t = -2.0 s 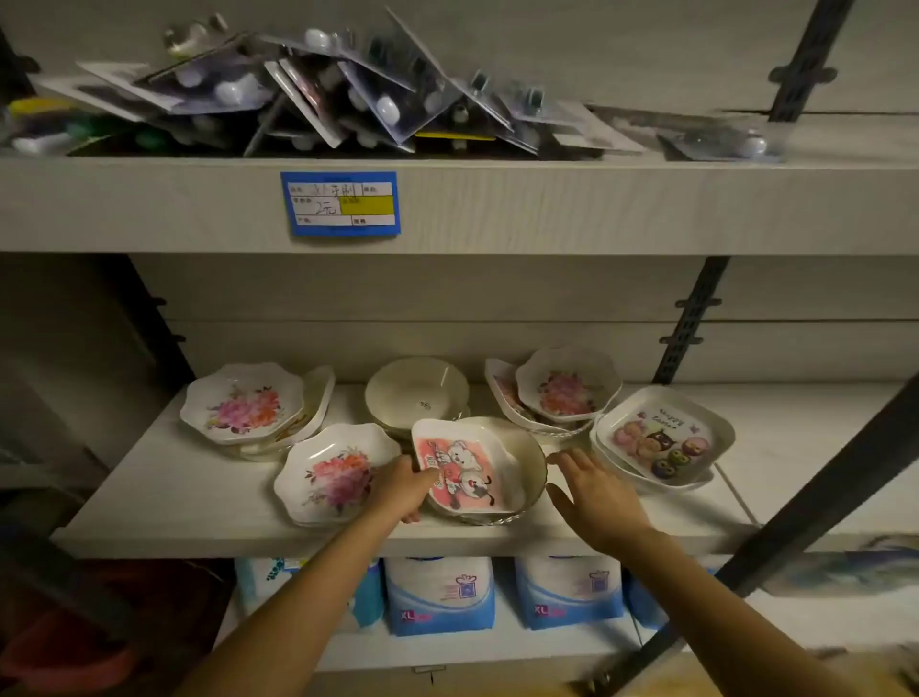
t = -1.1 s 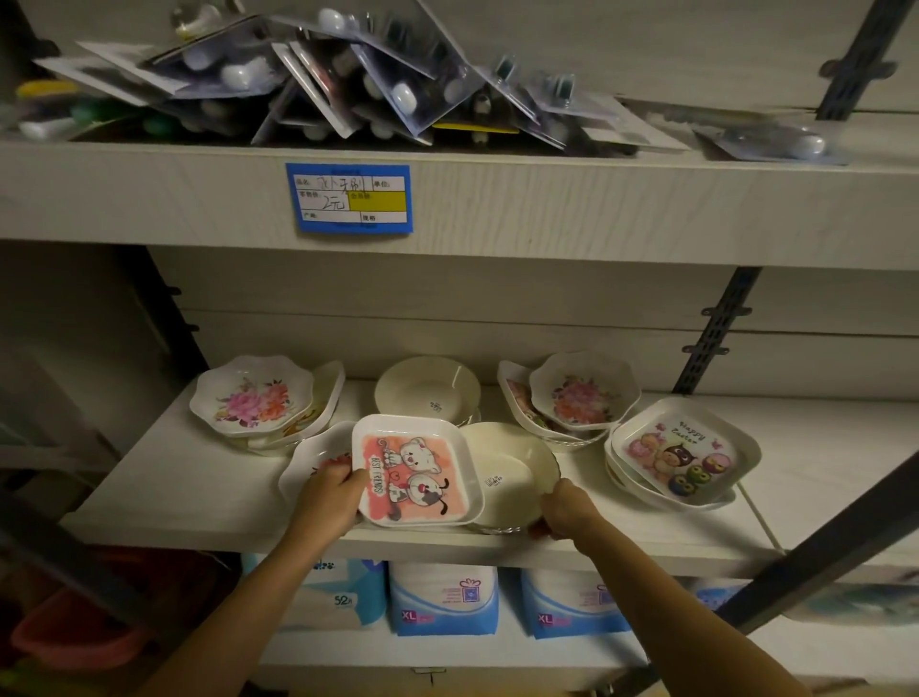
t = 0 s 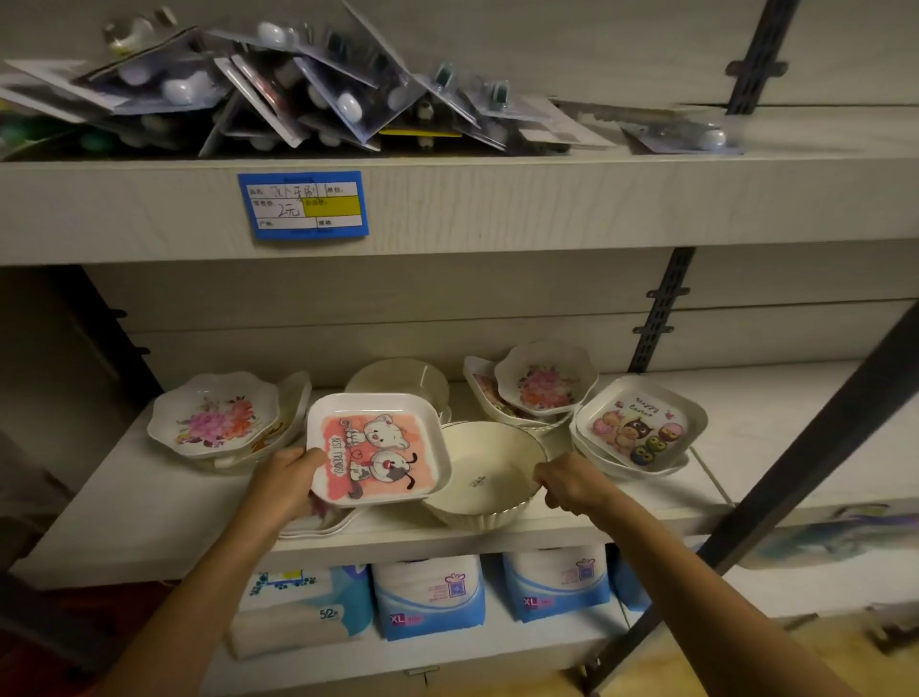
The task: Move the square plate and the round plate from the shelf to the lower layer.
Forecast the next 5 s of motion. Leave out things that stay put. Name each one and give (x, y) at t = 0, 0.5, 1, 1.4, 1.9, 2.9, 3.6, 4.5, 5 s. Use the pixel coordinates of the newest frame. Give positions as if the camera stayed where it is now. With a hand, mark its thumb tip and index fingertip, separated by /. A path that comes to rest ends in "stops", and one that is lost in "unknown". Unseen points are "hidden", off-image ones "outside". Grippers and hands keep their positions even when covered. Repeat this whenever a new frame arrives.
square pink cartoon dog plate: (378, 448) (458, 482) (692, 560) (902, 598) outside (911, 420) outside outside outside
round cream plate: (484, 471) (577, 535) (877, 629) outside outside (828, 396) (795, 399) stops
left hand: (324, 456)/(336, 468) (402, 478)/(420, 496) (619, 548)/(645, 574) (816, 583)/(852, 615) (890, 511)/(913, 534) (853, 443)/(894, 468) (893, 419)/(910, 448) (893, 391)/(894, 410) (916, 393)/(895, 407)
right hand: (538, 472)/(543, 487) (649, 536)/(634, 560) outside outside outside (896, 402)/(906, 413) outside outside outside

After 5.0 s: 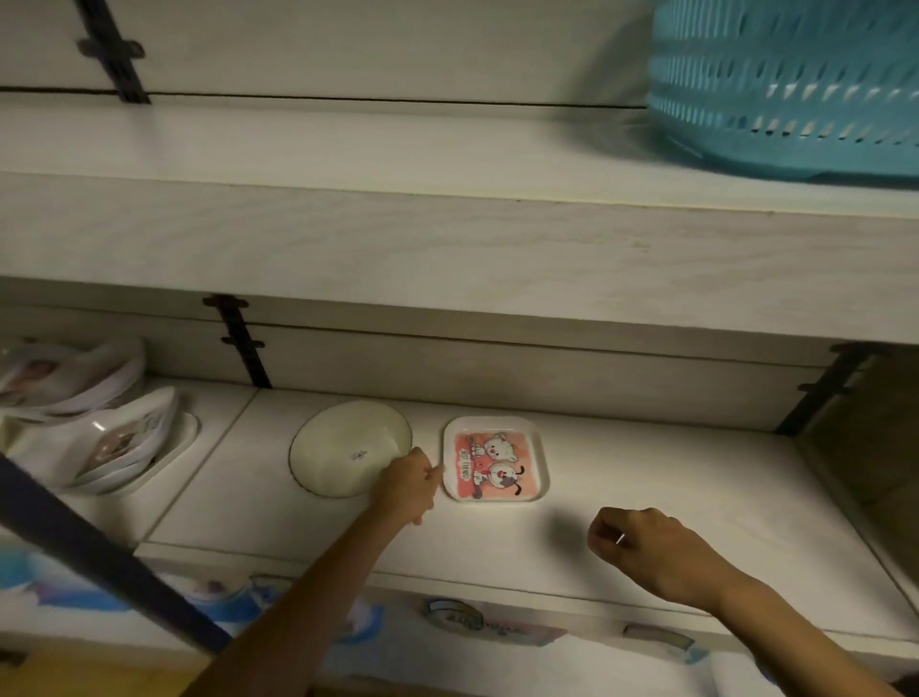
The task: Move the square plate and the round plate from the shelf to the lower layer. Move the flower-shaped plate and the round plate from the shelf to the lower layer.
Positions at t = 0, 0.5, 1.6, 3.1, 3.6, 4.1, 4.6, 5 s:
left hand: (439, 461)/(429, 473) (266, 563)/(251, 569) outside outside outside outside outside outside
right hand: (585, 532)/(588, 542) (423, 563)/(431, 568) outside outside outside outside outside outside

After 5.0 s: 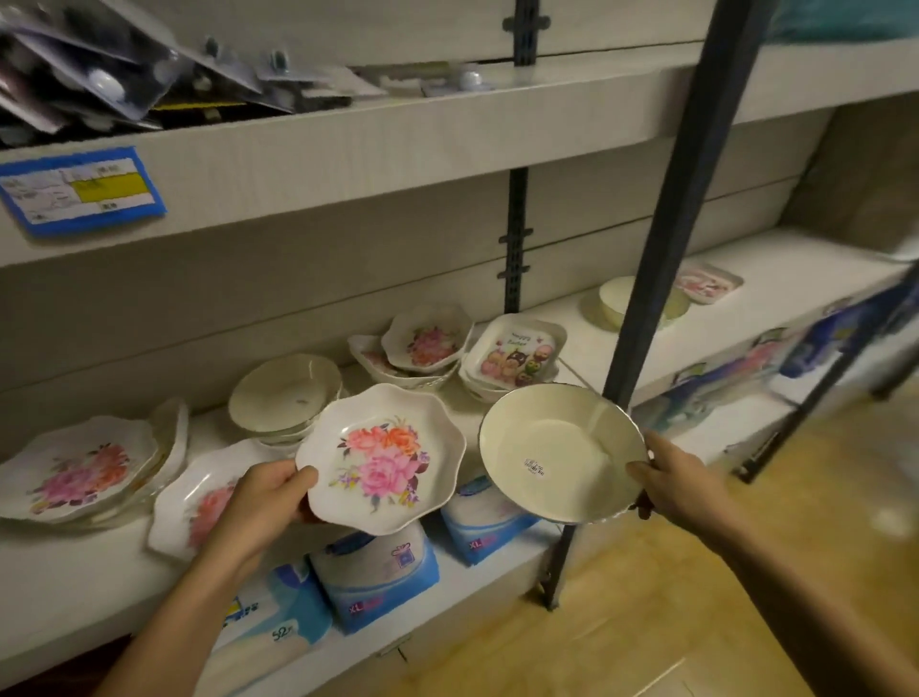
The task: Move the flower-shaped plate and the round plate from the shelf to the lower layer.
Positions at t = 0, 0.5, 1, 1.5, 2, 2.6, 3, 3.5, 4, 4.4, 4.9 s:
round cream plate: (561, 453) (790, 421) (864, 358) (812, 281) (703, 267) (641, 296) stops
flower-shaped plate with pink roses: (382, 458) (579, 448) (691, 409) (680, 361) (681, 344) (667, 344) (664, 325) (699, 298) (734, 277) (720, 277) (715, 273)
left hand: (315, 472)/(334, 480) (546, 450)/(559, 468) (681, 405)/(701, 416) (685, 357)/(688, 374) (697, 346)/(716, 340) (688, 342)/(703, 340) (685, 320)/(705, 320) (724, 281)/(721, 293) (765, 267)/(758, 270) (753, 265)/(742, 275) (779, 243)/(759, 250)
right hand: (625, 460)/(620, 444) (849, 432)/(835, 430) (912, 371)/(892, 367) (844, 286)/(834, 287) (728, 269)/(730, 273) (668, 293)/(668, 290) (710, 274)/(697, 262) (830, 238)/(810, 237) (878, 219)/(859, 220) (879, 216)/(861, 217) (865, 218)/(845, 220)

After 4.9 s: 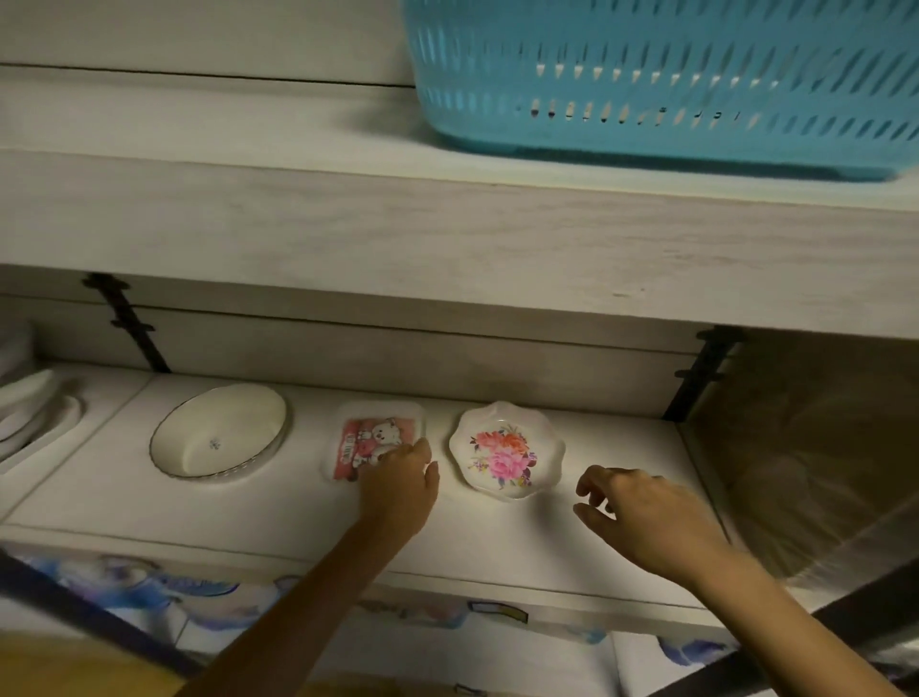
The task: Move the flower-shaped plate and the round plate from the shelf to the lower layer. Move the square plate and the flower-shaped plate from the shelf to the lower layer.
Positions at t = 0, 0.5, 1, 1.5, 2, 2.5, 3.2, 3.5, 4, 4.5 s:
left hand: (431, 451)/(424, 446) (202, 605)/(183, 595) outside outside outside outside outside outside outside outside
right hand: (564, 492)/(565, 473) (332, 531)/(331, 505) outside outside outside outside outside outside outside outside

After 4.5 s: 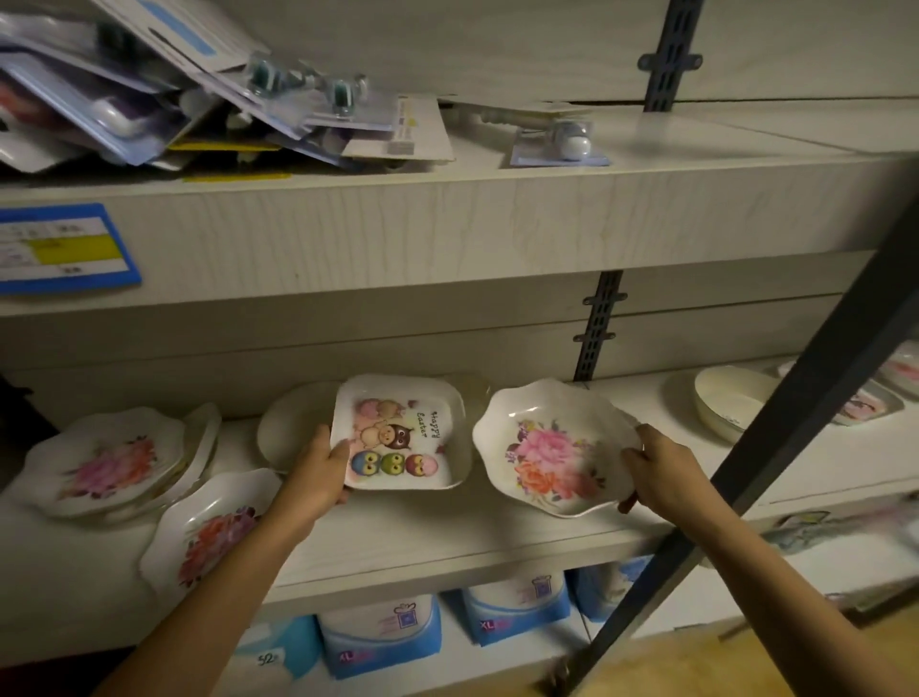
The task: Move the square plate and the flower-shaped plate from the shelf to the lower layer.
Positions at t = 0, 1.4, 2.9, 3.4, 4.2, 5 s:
flower-shaped plate with pink roses: (557, 448) outside outside outside (914, 369) (914, 369)
square owl plate: (401, 433) (861, 612) outside outside (866, 382) (849, 390)
left hand: (345, 436)/(354, 433) (820, 603)/(824, 590) outside/(918, 414) outside (850, 387)/(850, 397) (842, 385)/(821, 397)
right hand: (621, 448)/(616, 442) outside outside outside outside outside

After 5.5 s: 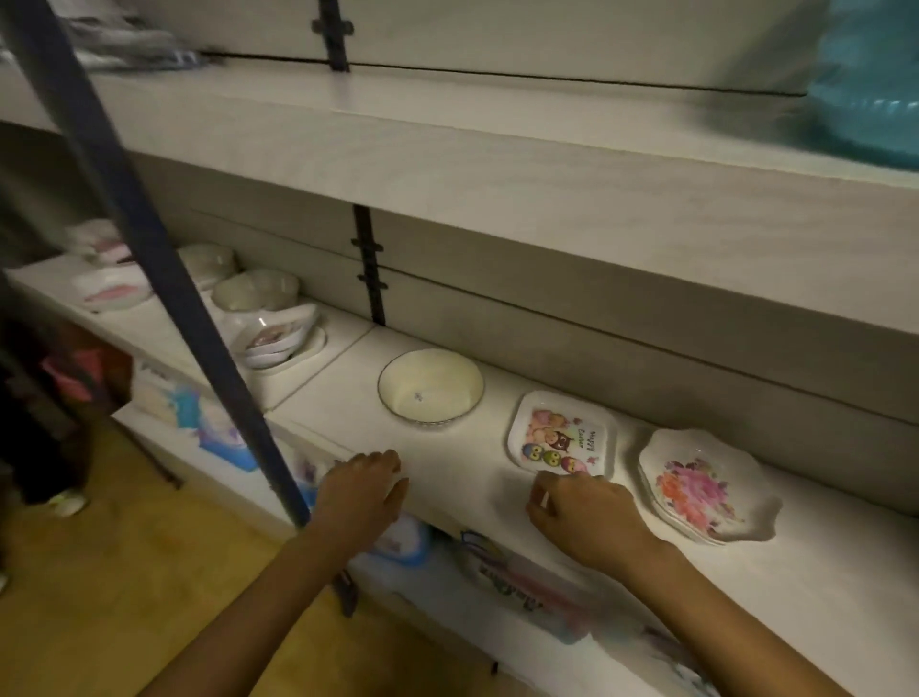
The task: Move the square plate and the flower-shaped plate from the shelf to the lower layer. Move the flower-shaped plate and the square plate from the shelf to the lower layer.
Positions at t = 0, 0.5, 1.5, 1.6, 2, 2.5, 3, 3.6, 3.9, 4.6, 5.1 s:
square owl plate: (274, 333) (274, 333) (274, 333) (274, 333) (274, 333) (271, 333) (251, 297) (238, 296) (207, 291) (106, 365) (81, 540)
flower-shaped plate with colorful bouquet: (269, 356) (269, 356) (269, 356) (269, 356) (269, 356) (269, 356) (269, 356) (273, 351) (250, 333) (146, 345) (168, 441)
left hand: (410, 469)/(397, 467) (171, 481)/(168, 465) (91, 329)/(95, 327) (103, 318)/(110, 316) (159, 307)/(173, 307) (180, 311)/(187, 316) (204, 315)/(188, 324) (213, 320)/(192, 323) (179, 299)/(171, 314) (56, 305)/(64, 321) (45, 391)/(73, 412)
right hand: (524, 487)/(530, 486) (268, 460)/(291, 458) (120, 330)/(138, 328) (135, 320)/(153, 319) (219, 315)/(243, 312) (282, 331)/(305, 331) (264, 312)/(251, 313) (231, 310)/(245, 322) (206, 308)/(211, 312) (94, 389)/(97, 391) (45, 615)/(44, 616)

